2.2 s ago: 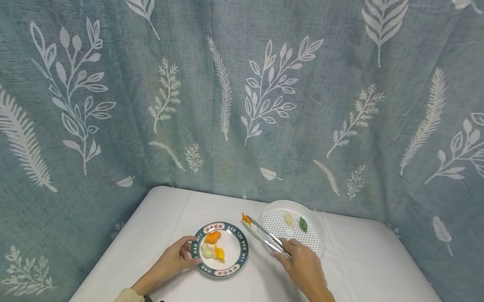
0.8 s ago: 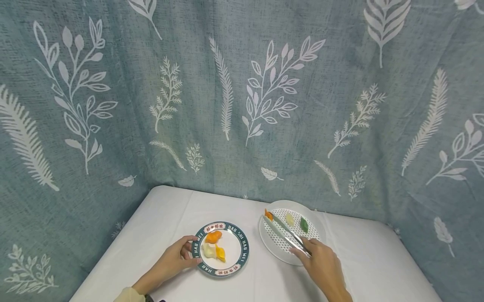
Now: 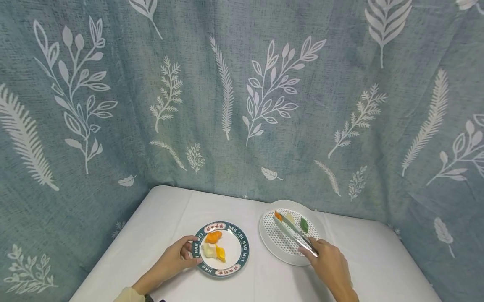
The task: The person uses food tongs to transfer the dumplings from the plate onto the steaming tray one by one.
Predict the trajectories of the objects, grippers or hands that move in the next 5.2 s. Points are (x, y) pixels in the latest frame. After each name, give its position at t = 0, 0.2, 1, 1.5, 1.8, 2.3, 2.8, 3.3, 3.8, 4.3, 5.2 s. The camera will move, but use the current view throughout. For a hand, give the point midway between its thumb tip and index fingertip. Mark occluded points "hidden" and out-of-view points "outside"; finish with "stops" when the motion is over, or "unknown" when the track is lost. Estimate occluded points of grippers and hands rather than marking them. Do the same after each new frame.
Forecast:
metal tongs with green tips: (296, 234) (297, 234) (297, 233) (297, 232) (297, 232) (296, 230) (287, 233) (273, 241) (262, 250) (256, 258) (252, 268)
right hand: (307, 241) (309, 241) (309, 241) (309, 241) (309, 240) (308, 236) (299, 238) (286, 246) (277, 255) (270, 264) (265, 272)

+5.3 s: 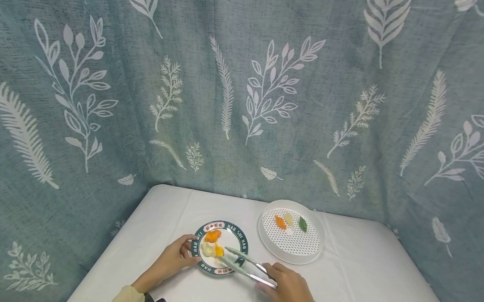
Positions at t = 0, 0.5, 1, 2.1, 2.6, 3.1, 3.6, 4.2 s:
metal tongs with green tips: (250, 267) (247, 266) (244, 262) (240, 260) (245, 258) (251, 255) (259, 250) (275, 245)
yellow dumpling: (219, 251) (219, 251) (219, 249) (219, 248) (223, 244) (230, 239) (237, 233) (254, 226)
right hand: (263, 272) (262, 270) (258, 268) (254, 267) (259, 264) (265, 260) (273, 256) (288, 251)

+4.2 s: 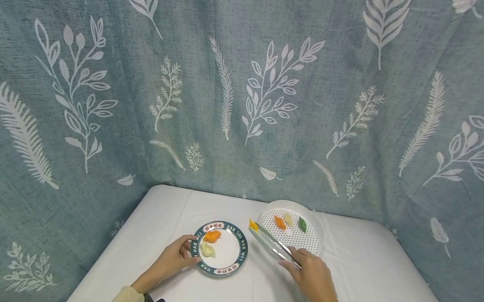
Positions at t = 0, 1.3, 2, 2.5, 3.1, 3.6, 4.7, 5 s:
metal tongs with green tips: (275, 245) (307, 241) (311, 240) (314, 241) (315, 239) (300, 240) (268, 248) (260, 252)
yellow dumpling: (254, 226) (288, 221) (293, 223) (297, 226) (295, 232) stops
right hand: (287, 251) (317, 249) (322, 252) (325, 256) (324, 249) (311, 246) (280, 253) (273, 256)

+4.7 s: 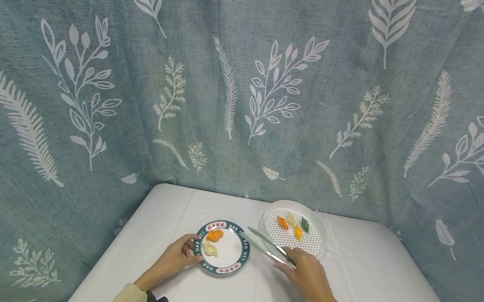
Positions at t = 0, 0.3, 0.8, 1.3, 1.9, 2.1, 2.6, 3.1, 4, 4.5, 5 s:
metal tongs with green tips: (271, 248) (263, 252) (251, 257) (239, 261) (232, 260) (231, 260) (232, 261) (238, 257) (261, 250) (274, 245) (289, 240)
pale white dumpling: (210, 249) (210, 249) (210, 249) (210, 249) (210, 248) (210, 248) (211, 247) (216, 242) (239, 232) (254, 226) (269, 221)
right hand: (282, 253) (276, 256) (263, 262) (253, 266) (248, 265) (247, 265) (247, 265) (253, 262) (273, 255) (286, 250) (301, 247)

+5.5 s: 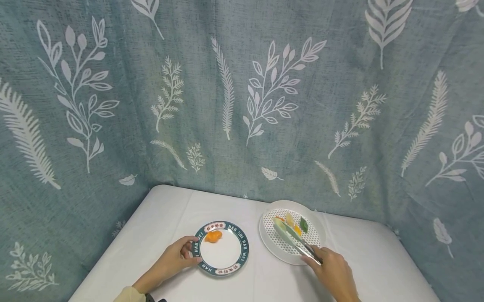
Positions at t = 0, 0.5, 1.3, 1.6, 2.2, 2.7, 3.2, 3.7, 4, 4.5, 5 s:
metal tongs with green tips: (298, 241) (298, 242) (295, 241) (291, 238) (269, 240) (253, 244) (246, 245) (242, 243) (243, 247) (237, 247) (231, 247)
right hand: (310, 249) (310, 250) (306, 247) (302, 243) (280, 245) (268, 248) (260, 251) (257, 249) (260, 257) (255, 255) (246, 252)

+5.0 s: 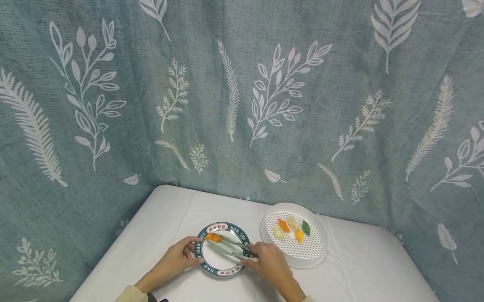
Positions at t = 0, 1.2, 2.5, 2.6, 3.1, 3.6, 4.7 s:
metal tongs with green tips: (234, 248) (250, 248) (289, 247) (292, 248) (308, 254) (313, 255) (309, 252)
orange dumpling: (215, 238) (231, 233) (268, 229) (272, 230) (289, 235) (293, 238) (287, 245)
right hand: (249, 253) (264, 252) (301, 252) (304, 253) (321, 260) (323, 263) (319, 259)

